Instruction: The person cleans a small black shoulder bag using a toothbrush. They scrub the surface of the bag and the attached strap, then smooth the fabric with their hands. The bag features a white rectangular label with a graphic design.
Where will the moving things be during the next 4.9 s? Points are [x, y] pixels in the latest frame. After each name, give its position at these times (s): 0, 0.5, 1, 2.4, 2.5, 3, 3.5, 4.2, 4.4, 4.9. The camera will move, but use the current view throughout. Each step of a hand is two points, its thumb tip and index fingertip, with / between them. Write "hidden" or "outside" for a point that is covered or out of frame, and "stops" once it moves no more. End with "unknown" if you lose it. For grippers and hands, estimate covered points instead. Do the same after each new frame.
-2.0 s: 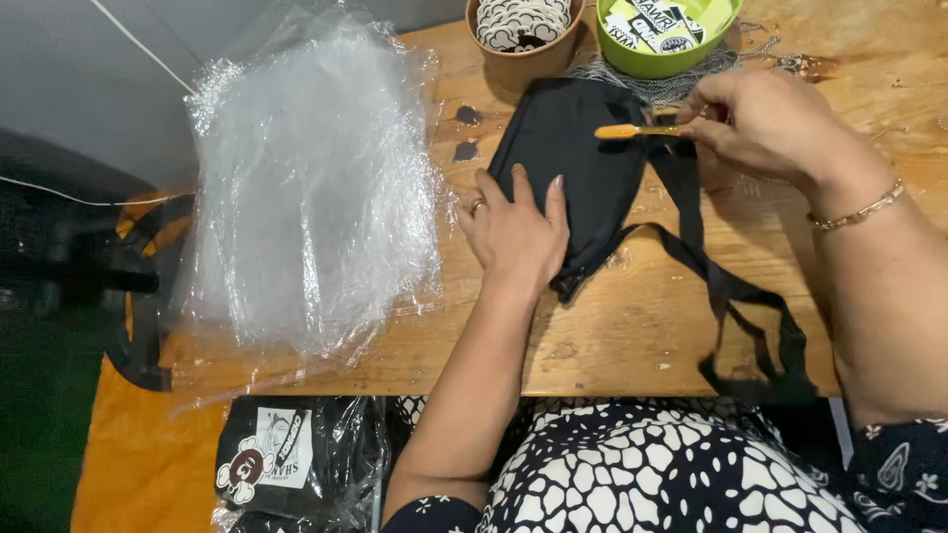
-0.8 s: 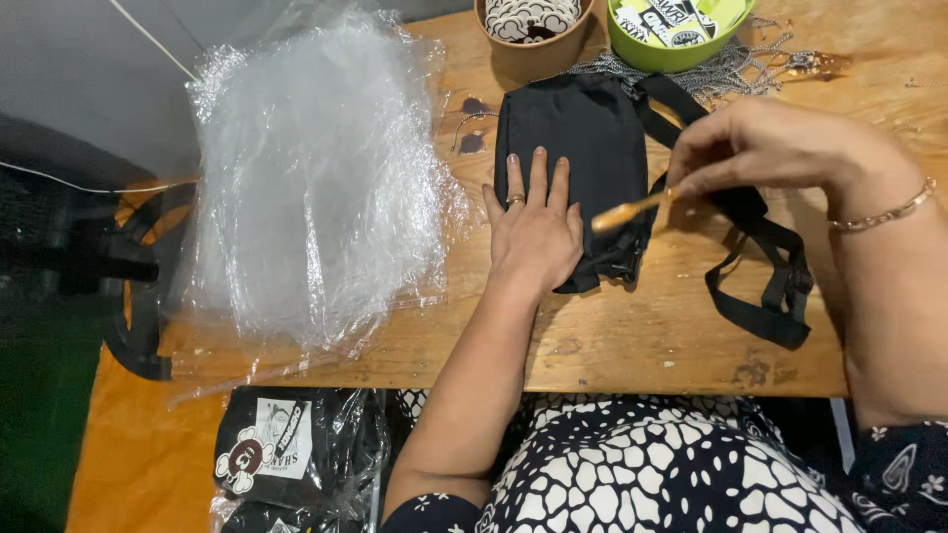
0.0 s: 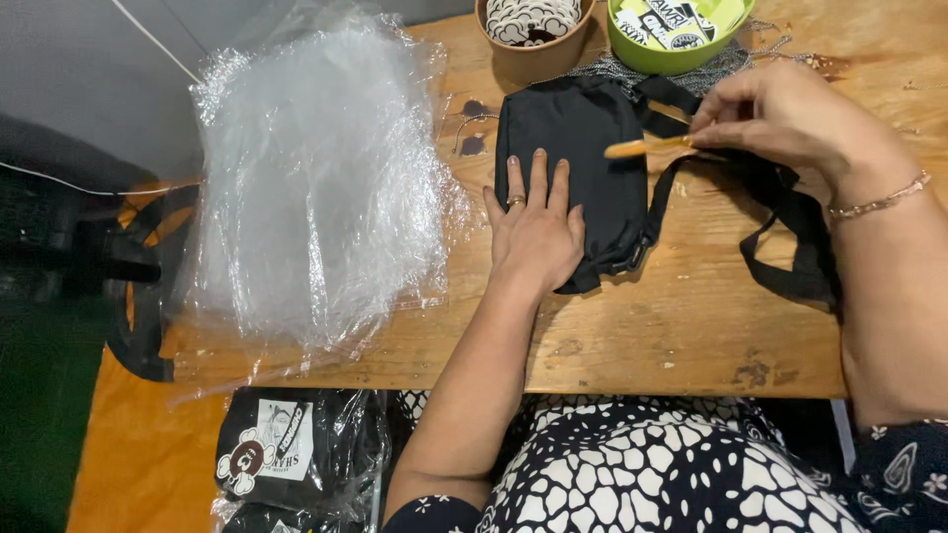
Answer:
orange toothbrush: [670, 144] [655, 152] [624, 142] [614, 162] [646, 132] [658, 125] [663, 149] [637, 211] [664, 168] [675, 134]
left hand: [577, 208]/[562, 162] [579, 206]/[562, 162] [581, 206]/[562, 163] [590, 209]/[569, 168] [589, 209]/[567, 163] [572, 221]/[558, 160] [559, 205]/[553, 193] [558, 209]/[549, 175] [554, 209]/[550, 178] [549, 203]/[549, 186]
right hand: [693, 142]/[697, 139] [681, 154]/[678, 147] [645, 142]/[650, 138] [636, 167]/[639, 160] [672, 141]/[665, 141] [703, 125]/[689, 123] [701, 145]/[693, 139] [667, 208]/[665, 214] [695, 161]/[689, 161] [712, 128]/[703, 124]

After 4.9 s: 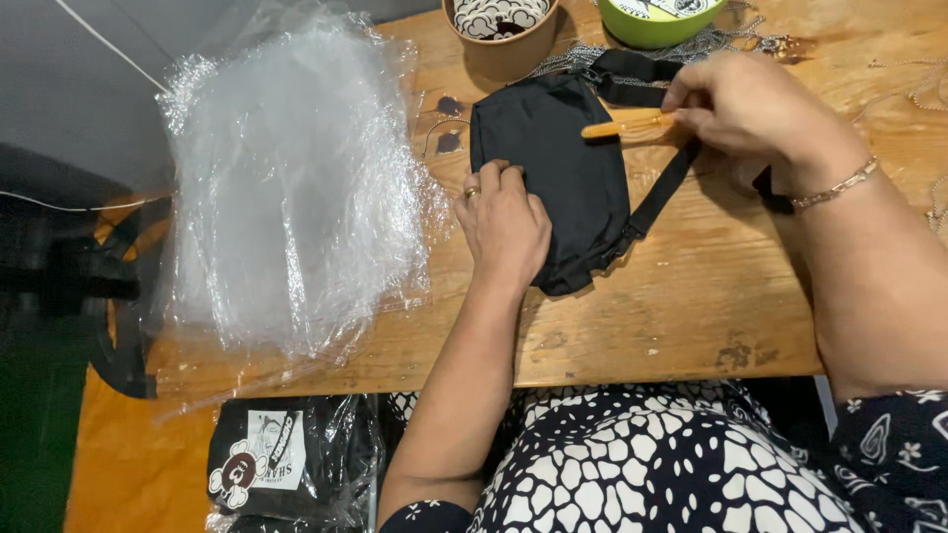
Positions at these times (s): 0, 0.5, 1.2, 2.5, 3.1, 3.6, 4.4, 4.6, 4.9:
orange toothbrush: [646, 123] [647, 114] [629, 207] [591, 153] [592, 100] [611, 134] [650, 180] [612, 227] [656, 137]
left hand: [525, 199]/[524, 182] [521, 201]/[523, 185] [525, 201]/[522, 183] [540, 201]/[525, 190] [552, 205]/[533, 189] [536, 180]/[534, 180] [541, 171]/[527, 169] [537, 171]/[528, 170] [540, 181]/[519, 165]
right hand: [681, 116]/[673, 112] [689, 107]/[677, 104] [667, 194]/[655, 204] [621, 148]/[609, 143] [613, 105]/[615, 93] [641, 129]/[636, 123] [697, 170]/[690, 168] [641, 218]/[643, 226] [695, 140]/[701, 134]

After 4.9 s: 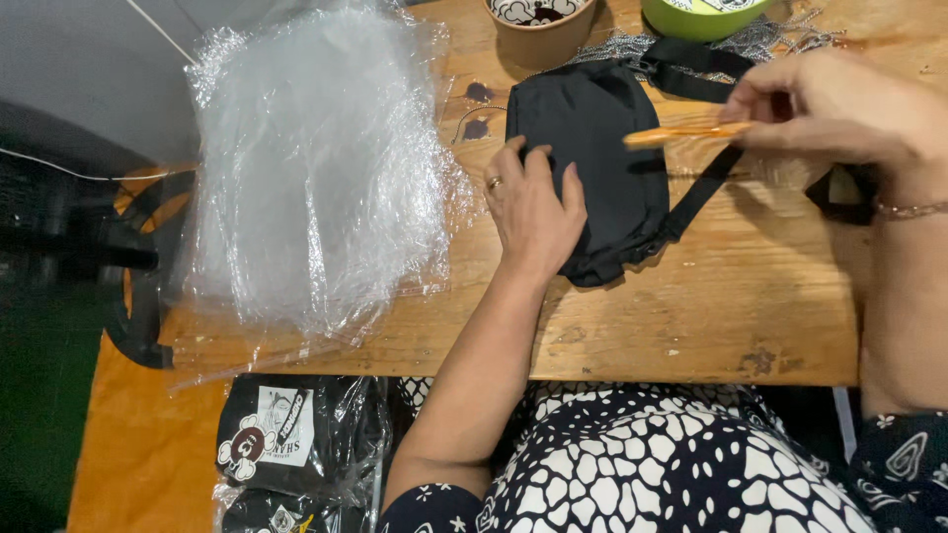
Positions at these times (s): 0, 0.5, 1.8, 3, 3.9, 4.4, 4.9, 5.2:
small black shoulder bag: [590, 170] [620, 198] [599, 169] [589, 186] [594, 180] stops
orange toothbrush: [692, 133] [634, 97] [608, 215] [661, 99] [643, 98] [630, 107] [615, 117] [595, 155]
left hand: [569, 172]/[548, 154] [549, 185]/[539, 166] [559, 174]/[547, 130] [559, 195]/[565, 149] [575, 165]/[550, 132] [576, 165]/[544, 127] [580, 160]/[539, 125] [578, 160]/[533, 125]
right hand: [732, 138]/[739, 133] [642, 116]/[658, 45] [628, 242]/[625, 229] [687, 88]/[715, 85] [665, 93]/[677, 89] [645, 104]/[656, 99] [626, 119]/[644, 116] [606, 144]/[606, 142]

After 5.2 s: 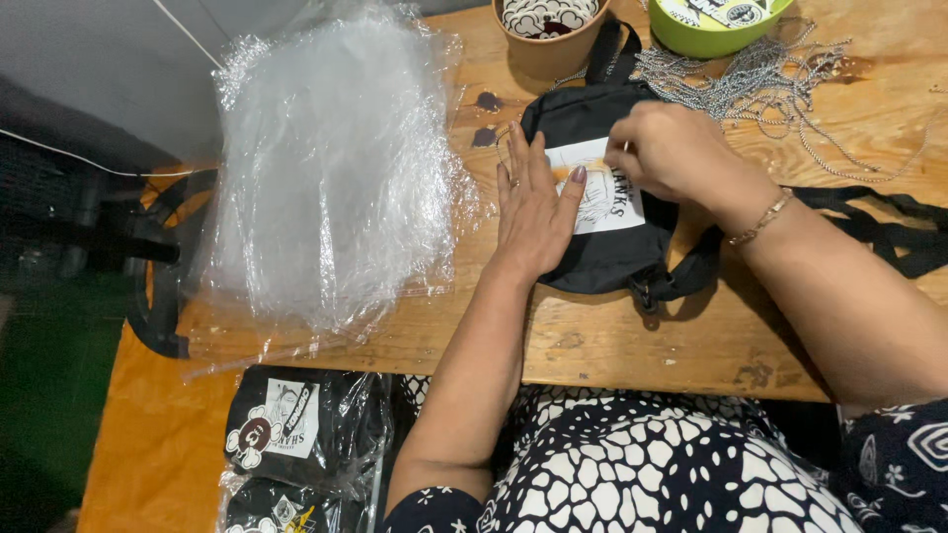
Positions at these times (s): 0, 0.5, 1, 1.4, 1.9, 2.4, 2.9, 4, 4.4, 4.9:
orange toothbrush: [601, 166] [605, 120] [597, 172] [595, 168] [599, 140] [639, 89] [636, 157] [612, 257] [704, 151] [682, 127]
left hand: [582, 171]/[541, 136] [595, 181]/[528, 131] [621, 225]/[513, 140] [619, 235]/[523, 141] [622, 225]/[526, 139] [623, 224]/[555, 142] [595, 187]/[554, 146] [571, 189]/[552, 148] stops
right hand: [613, 156]/[613, 154] [620, 119]/[627, 117] [626, 177]/[604, 166] [617, 171]/[601, 162] [620, 151]/[614, 148] [666, 104]/[660, 95] [668, 158]/[660, 160] [641, 247]/[641, 254] [756, 142]/[744, 132] [717, 131]/[718, 124]

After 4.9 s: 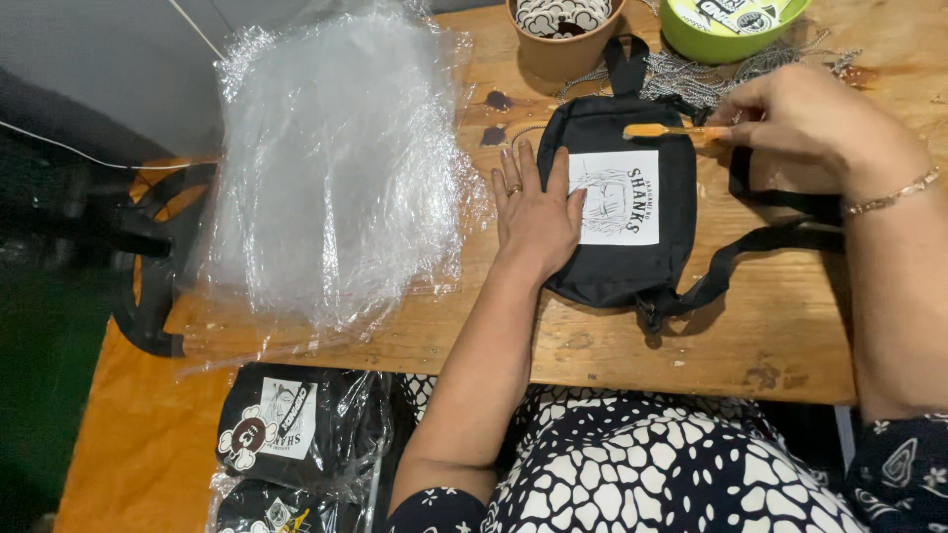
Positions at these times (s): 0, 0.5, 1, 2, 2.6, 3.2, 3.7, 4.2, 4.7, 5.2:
orange toothbrush: [689, 132] [688, 130] [650, 137] [621, 213] [604, 204] [648, 146] [639, 169] [629, 154] [683, 137] [682, 157]
left hand: [579, 191]/[560, 149] [580, 190]/[560, 149] [579, 190]/[561, 149] [608, 120]/[587, 101] [603, 140]/[580, 105] [555, 165]/[587, 113] [549, 170]/[583, 130] [546, 173]/[578, 101] [549, 167]/[578, 113] [551, 167]/[579, 116]
right hand: [724, 137]/[724, 130] [715, 133]/[720, 133] [674, 140]/[674, 143] [657, 231]/[638, 222] [630, 213]/[618, 212] [668, 169]/[666, 154] [667, 190]/[660, 179] [640, 168]/[639, 161] [712, 149]/[706, 136] [709, 163]/[704, 153]

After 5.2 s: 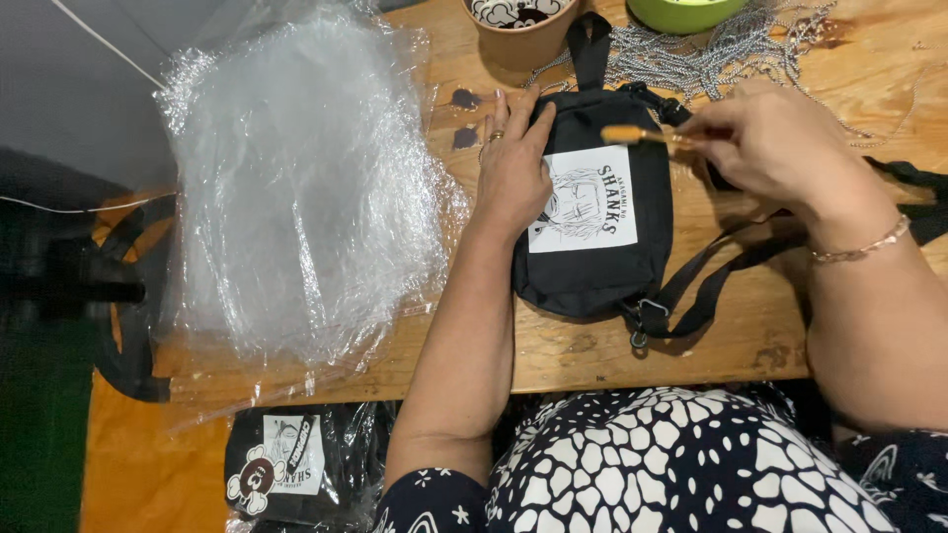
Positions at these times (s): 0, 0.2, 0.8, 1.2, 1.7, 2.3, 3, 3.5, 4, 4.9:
orange toothbrush: [665, 138] [609, 173] [614, 128] [660, 235] [670, 208] [594, 149] [656, 185] [633, 244] [604, 218] [677, 114]
right hand: [695, 142]/[688, 131] [640, 181]/[625, 176] [639, 137]/[622, 128] [690, 231]/[691, 240] [708, 201]/[694, 199] [619, 161]/[608, 149] [692, 185]/[674, 183] [666, 240]/[647, 239] [639, 217]/[614, 213] [705, 129]/[698, 114]

